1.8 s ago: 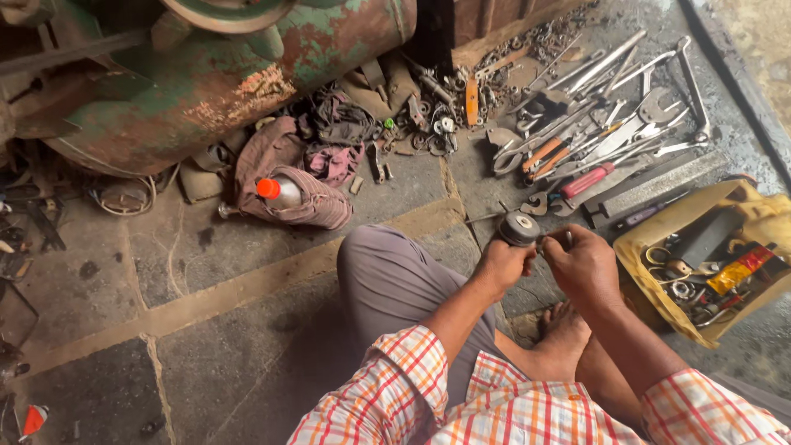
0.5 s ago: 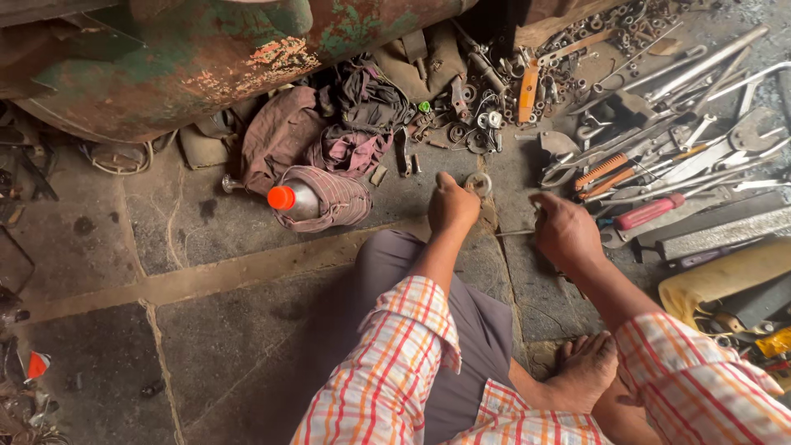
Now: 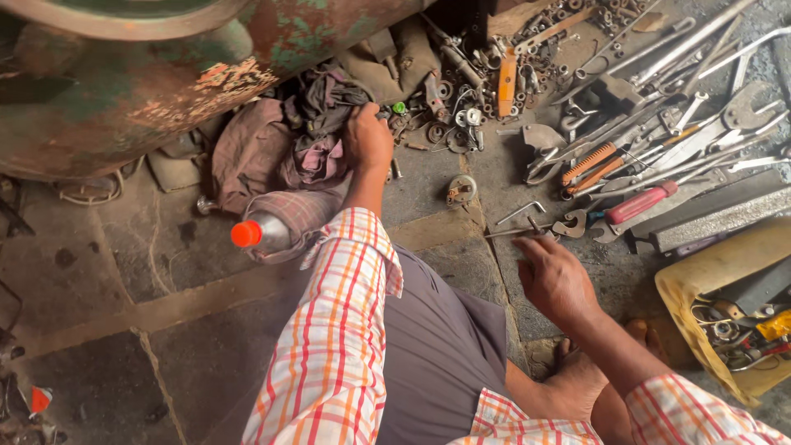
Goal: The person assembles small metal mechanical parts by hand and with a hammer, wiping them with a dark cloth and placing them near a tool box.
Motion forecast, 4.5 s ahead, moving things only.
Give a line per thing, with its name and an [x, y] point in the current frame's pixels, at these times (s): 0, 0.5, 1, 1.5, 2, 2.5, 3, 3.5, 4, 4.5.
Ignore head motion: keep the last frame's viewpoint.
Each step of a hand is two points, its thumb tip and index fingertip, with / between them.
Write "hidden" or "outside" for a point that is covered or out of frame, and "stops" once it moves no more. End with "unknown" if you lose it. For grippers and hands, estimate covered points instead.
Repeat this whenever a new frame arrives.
rusty metal lever: [435, 96] [435, 96] [420, 83] [456, 129] [499, 184] [552, 253] [545, 255] [546, 263] [513, 230] [456, 203]
left hand: [381, 121]/[377, 107] [400, 127]/[403, 114] [406, 105]/[422, 79] [430, 124]/[420, 117] [510, 213]/[505, 228] [524, 230]/[548, 235] [513, 246]/[528, 218] [519, 261]/[512, 254] [492, 226]/[483, 220] [448, 186]/[441, 177]
right hand: [522, 262]/[517, 238] [522, 266]/[518, 245] [554, 276]/[549, 253] [567, 294]/[563, 269] [561, 268]/[562, 229] [577, 276]/[559, 254] [567, 283]/[557, 256] [564, 289]/[558, 267] [527, 253]/[523, 238] [466, 201]/[467, 193]

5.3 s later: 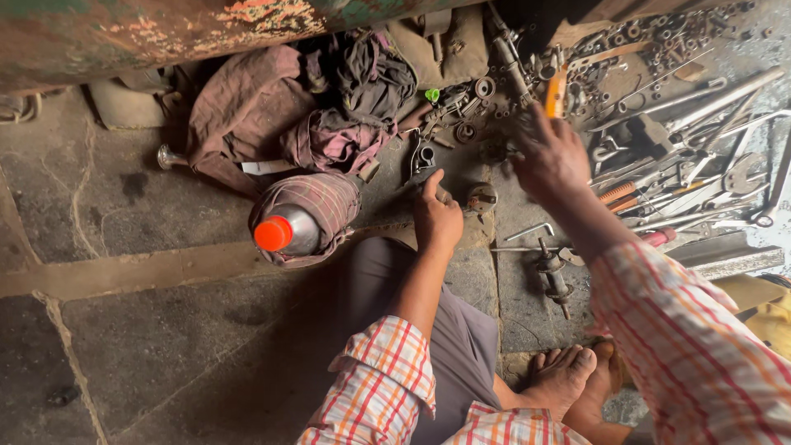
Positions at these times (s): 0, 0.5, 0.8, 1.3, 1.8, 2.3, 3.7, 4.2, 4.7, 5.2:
shiny metal ring: hidden hidden hidden hidden hidden hidden [534, 213] [497, 200] [460, 181] [459, 168]
dark cloth: [371, 77] [371, 77] [371, 77] [371, 77] [371, 77] [371, 77] [371, 77] [371, 77] [375, 76] [411, 68]
orange-handled tool: [555, 94] [561, 100] [570, 107] stops
pink rag: [336, 141] [336, 141] [336, 141] [336, 141] [336, 141] [336, 141] [336, 141] [336, 141] [336, 141] [364, 135]
small white metal fitting: [523, 146] [529, 157] [537, 155] stops
left hand: [450, 202]/[440, 172] [448, 198]/[441, 173] [450, 196]/[443, 180] [430, 172]/[447, 174] [441, 173]/[454, 168] [445, 177]/[452, 175] [462, 180]/[470, 175] [490, 198]/[493, 185] [464, 181]/[461, 188] [454, 171]/[460, 177]
right hand: [516, 160]/[507, 129] [522, 159]/[526, 134] [468, 142]/[475, 125] [462, 148]/[472, 145] [480, 108]/[499, 95] [464, 99]/[463, 87] [533, 207]/[515, 203] [502, 199]/[491, 200] [419, 106]/[399, 70] [452, 77]/[450, 57]

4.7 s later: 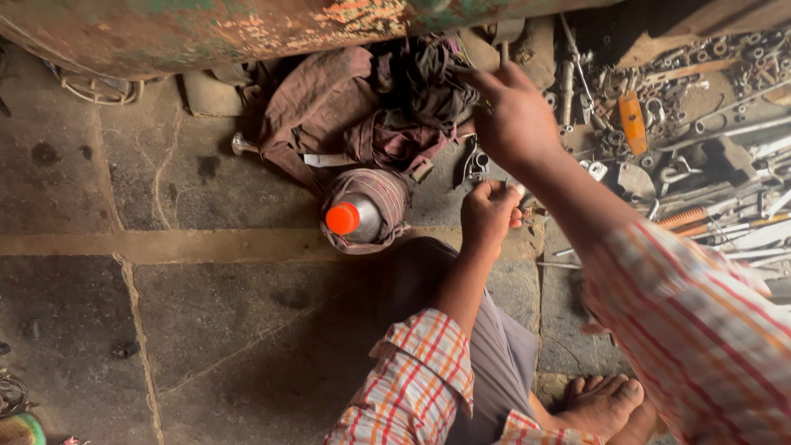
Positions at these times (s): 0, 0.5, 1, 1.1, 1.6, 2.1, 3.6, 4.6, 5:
shiny metal ring: [513, 188] [513, 175] [504, 161] [503, 159] hidden hidden hidden hidden hidden
dark cloth: [435, 80] [472, 74] [576, 95] [722, 136] outside [676, 373] [669, 413] [684, 413] [656, 387]
pink rag: [395, 141] [419, 137] [440, 141] [457, 140] stops
left hand: [518, 189]/[514, 195] [509, 178]/[513, 184] [502, 170]/[503, 165] [501, 160]/[499, 163] [579, 205]/[570, 215] [713, 419]/[710, 403] [648, 412]/[646, 425] [654, 410]/[646, 415] [651, 413]/[650, 416]
right hand: [486, 110]/[470, 74] [524, 84]/[525, 64] [693, 96]/[695, 78] outside outside [723, 414]/[712, 383] [713, 444]/[686, 423] [730, 435]/[713, 419] [685, 405]/[676, 394]

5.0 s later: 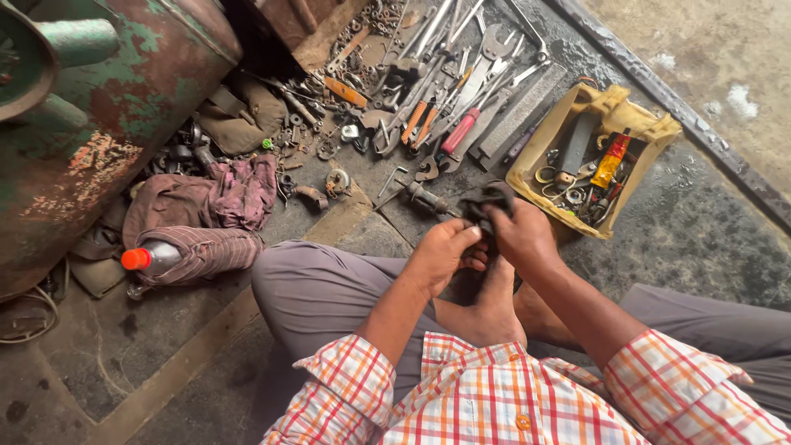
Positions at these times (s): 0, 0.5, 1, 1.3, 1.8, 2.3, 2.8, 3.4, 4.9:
dark cloth: [487, 213] [489, 199] [498, 199] [503, 208] [476, 229] [505, 223] [484, 243] [486, 252] [504, 228]
left hand: [478, 231]/[485, 234] [480, 222]/[488, 224] [477, 217]/[486, 219] [464, 216]/[473, 220] [466, 228]/[463, 228] [460, 205]/[469, 212] [473, 220]/[471, 219] [464, 206]/[473, 203] [462, 212]/[472, 216]
right hand: [492, 207]/[494, 206] [495, 214]/[494, 209] [509, 205]/[507, 187] [520, 185]/[519, 178] [480, 238]/[486, 217] [515, 210]/[513, 194] [482, 226]/[479, 210] [500, 222]/[497, 215] [519, 202]/[524, 190]

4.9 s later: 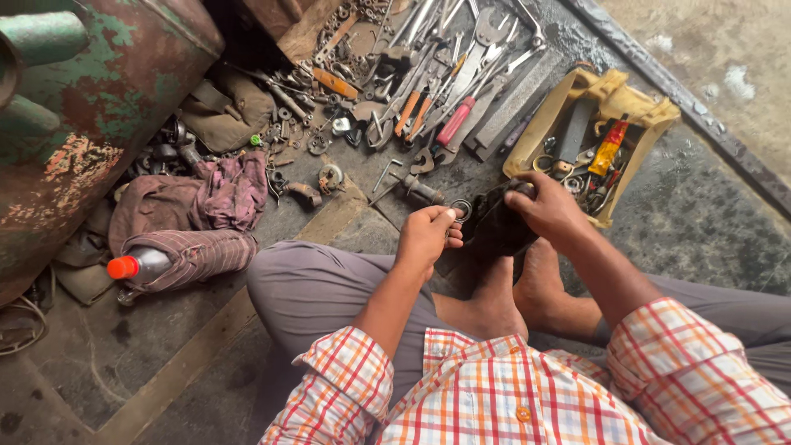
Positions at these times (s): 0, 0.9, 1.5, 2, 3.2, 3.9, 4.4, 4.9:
shiny metal ring: [460, 210] [464, 212] [468, 214] hidden hidden [474, 227] [476, 221] [477, 214]
dark cloth: [497, 225] [473, 237] [474, 225] [479, 233] [480, 245] [482, 255] [483, 255] [487, 242]
left hand: [454, 212]/[464, 214] [457, 212]/[472, 219] [457, 209]/[468, 214] [468, 215]/[474, 217] [473, 235]/[468, 234] [473, 229]/[468, 226] [476, 231]/[471, 228] [470, 215]/[469, 213]
right hand: [512, 198]/[517, 185] [476, 220]/[472, 197] [487, 206]/[482, 192] [483, 210]/[488, 205] [482, 246]/[480, 229] [489, 231]/[487, 221] [486, 236]/[489, 224] [491, 223]/[489, 224]

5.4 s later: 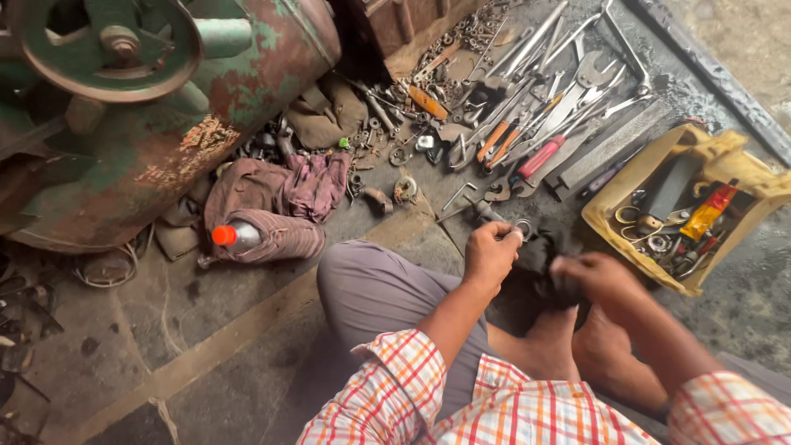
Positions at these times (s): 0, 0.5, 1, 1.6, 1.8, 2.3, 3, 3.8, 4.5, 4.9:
shiny metal ring: [522, 229] [530, 231] [524, 228] [532, 230] [535, 231] [542, 233] [534, 258] [552, 252] [551, 254] hidden
dark cloth: [544, 262] [533, 248] [545, 247] [541, 243] [533, 246] [539, 255] [544, 236] [561, 247] [556, 264] [556, 255]
left hand: [521, 230]/[518, 232] [531, 232]/[524, 231] [525, 224]/[525, 233] [527, 225]/[525, 232] [532, 227]/[526, 229] [538, 232]/[533, 234] [538, 260]/[529, 258] [549, 253]/[545, 256] stops
right hand: [562, 252]/[560, 259] [548, 245]/[540, 233] [560, 230]/[552, 229] [556, 239]/[549, 227] [543, 241]/[535, 233] [548, 242]/[543, 236] [568, 237]/[566, 230] [574, 234]/[576, 236] [559, 248]/[562, 245] [570, 241]/[573, 236]

